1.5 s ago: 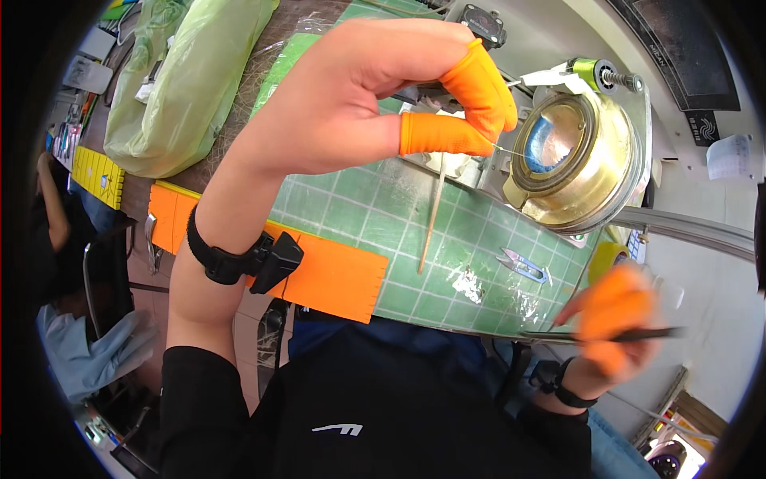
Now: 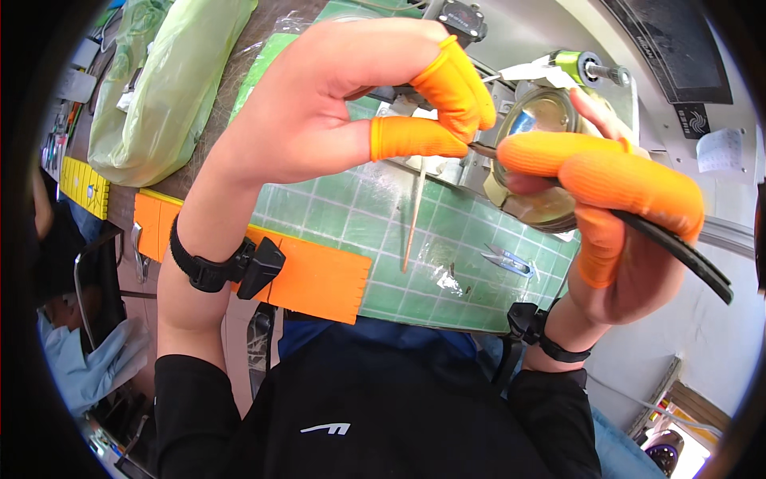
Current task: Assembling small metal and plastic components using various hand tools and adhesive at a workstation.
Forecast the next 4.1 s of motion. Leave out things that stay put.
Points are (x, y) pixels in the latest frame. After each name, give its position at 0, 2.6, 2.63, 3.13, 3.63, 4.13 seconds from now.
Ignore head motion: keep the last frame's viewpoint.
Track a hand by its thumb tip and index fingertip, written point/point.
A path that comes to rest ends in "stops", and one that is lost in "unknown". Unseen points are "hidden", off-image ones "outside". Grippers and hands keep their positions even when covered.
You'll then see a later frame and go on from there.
black metal tweezers: (615, 212) (482, 281) stops
thin fishing line with tied hook: hidden (369, 401) (376, 402) (418, 392) (420, 380) (423, 389)
left hand: (444, 155)/(443, 128) (325, 451)/(322, 430) (333, 453)/(331, 432) (389, 411)/(379, 402) (418, 391)/(404, 369) (413, 394)/(405, 370)
right hand: (591, 230)/(602, 147) outside/(396, 420) outside/(405, 418) (397, 413)/(409, 371) (411, 386)/(430, 364) (409, 407)/(428, 371)

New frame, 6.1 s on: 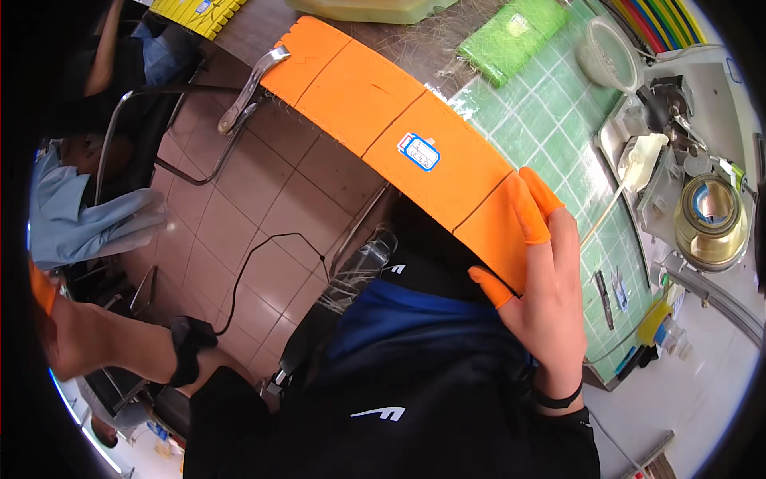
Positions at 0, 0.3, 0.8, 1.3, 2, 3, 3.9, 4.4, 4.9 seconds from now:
right hand: (490, 273)/(515, 189) (490, 264)/(509, 191) (494, 268)/(509, 193) (489, 269)/(504, 196) stops

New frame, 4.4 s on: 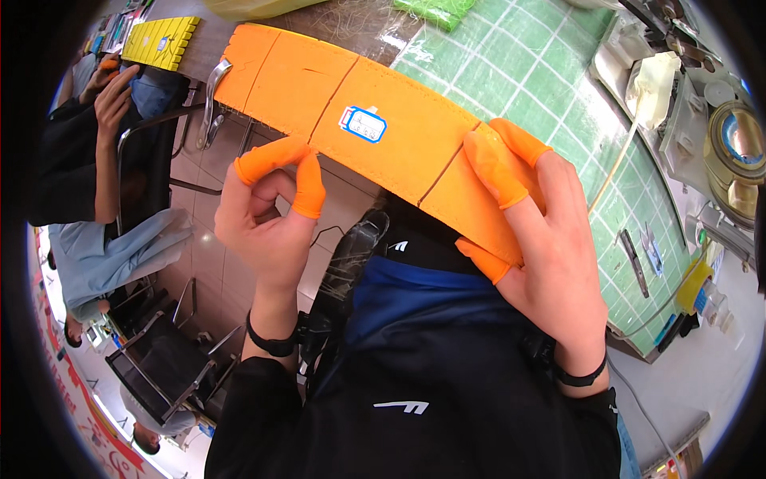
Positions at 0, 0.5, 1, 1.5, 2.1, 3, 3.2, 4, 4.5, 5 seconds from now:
left hand: (316, 174)/(292, 143) (313, 175)/(308, 153) (320, 176)/(322, 150) (272, 286)/(231, 235) unknown

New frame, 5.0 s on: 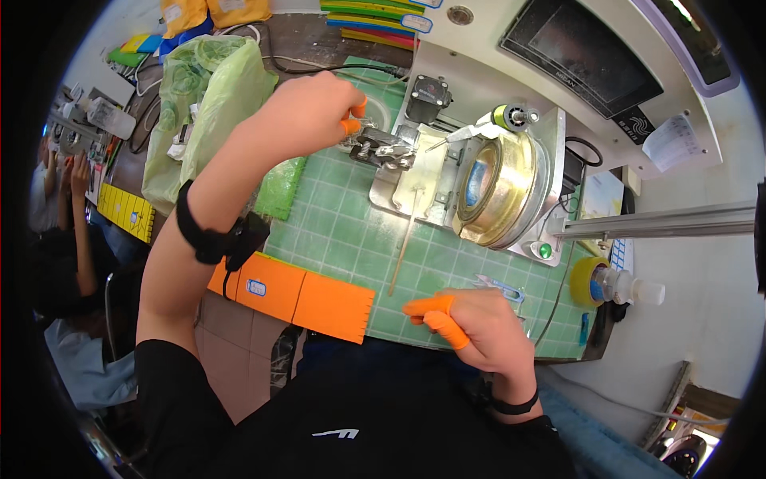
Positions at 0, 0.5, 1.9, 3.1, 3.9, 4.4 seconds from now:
left hand: (338, 118)/(350, 105) (339, 126)/(351, 118) (349, 101)/(368, 96) (344, 104)/(359, 98) (344, 104)/(354, 99) (355, 105)/(364, 98)
right hand: (429, 320)/(420, 310) (418, 297)/(417, 288) (412, 297)/(419, 290) (408, 298)/(414, 290) stops

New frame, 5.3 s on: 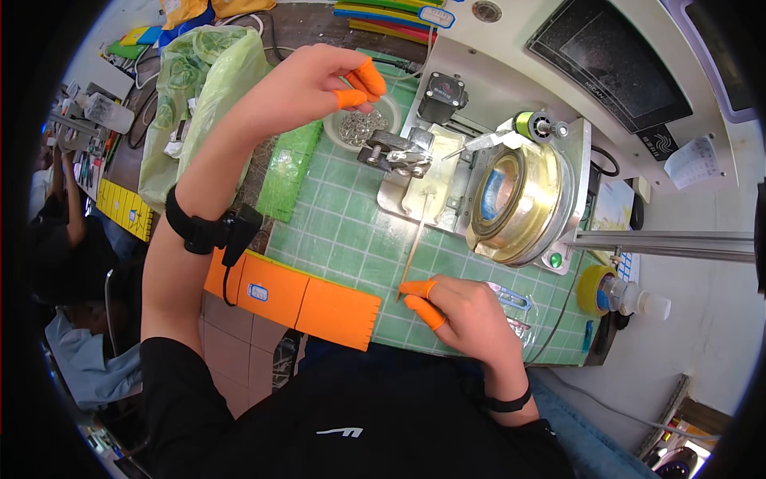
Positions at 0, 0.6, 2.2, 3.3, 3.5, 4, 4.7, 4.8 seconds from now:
left hand: (349, 96)/(376, 88) (340, 210)/(331, 147) (410, 149)/(415, 138) (380, 150)/(413, 136) (380, 162)/(410, 145) (388, 190)/(411, 172) (383, 182)/(406, 165) (389, 176)/(412, 162)
right hand: (413, 304)/(418, 295) (410, 299)/(411, 285) (447, 203)/(421, 178) (435, 168)/(441, 161) (436, 169)/(443, 161) (428, 170)/(439, 162) (476, 183)/(453, 147) (477, 180)/(450, 143)

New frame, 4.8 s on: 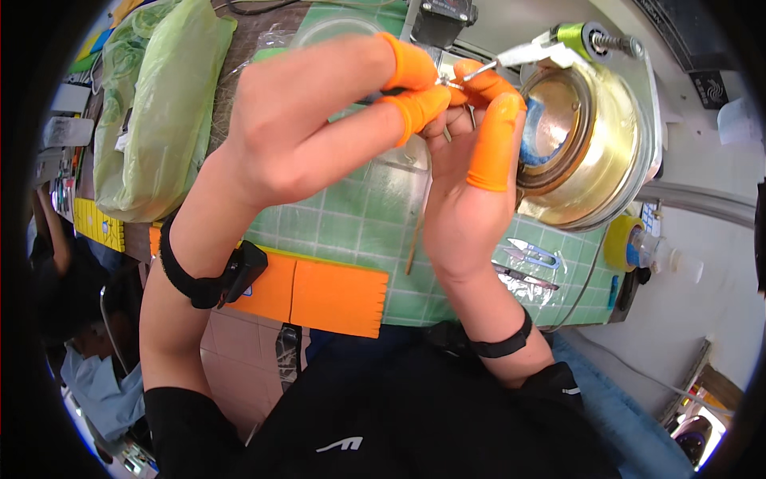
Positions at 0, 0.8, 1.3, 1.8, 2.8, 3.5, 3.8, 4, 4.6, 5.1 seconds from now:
left hand: (380, 116)/(411, 91) (311, 141)/(319, 115) (314, 290)/(327, 251) (471, 347)/(504, 332) (557, 339)/(570, 314) (492, 373)/(498, 333) (516, 372)/(523, 336) (501, 379)/(509, 341) (480, 364)/(484, 329) (562, 340)/(564, 320)
right hand: (507, 113)/(460, 66) (441, 284)/(384, 307) (498, 357)/(522, 339) unknown

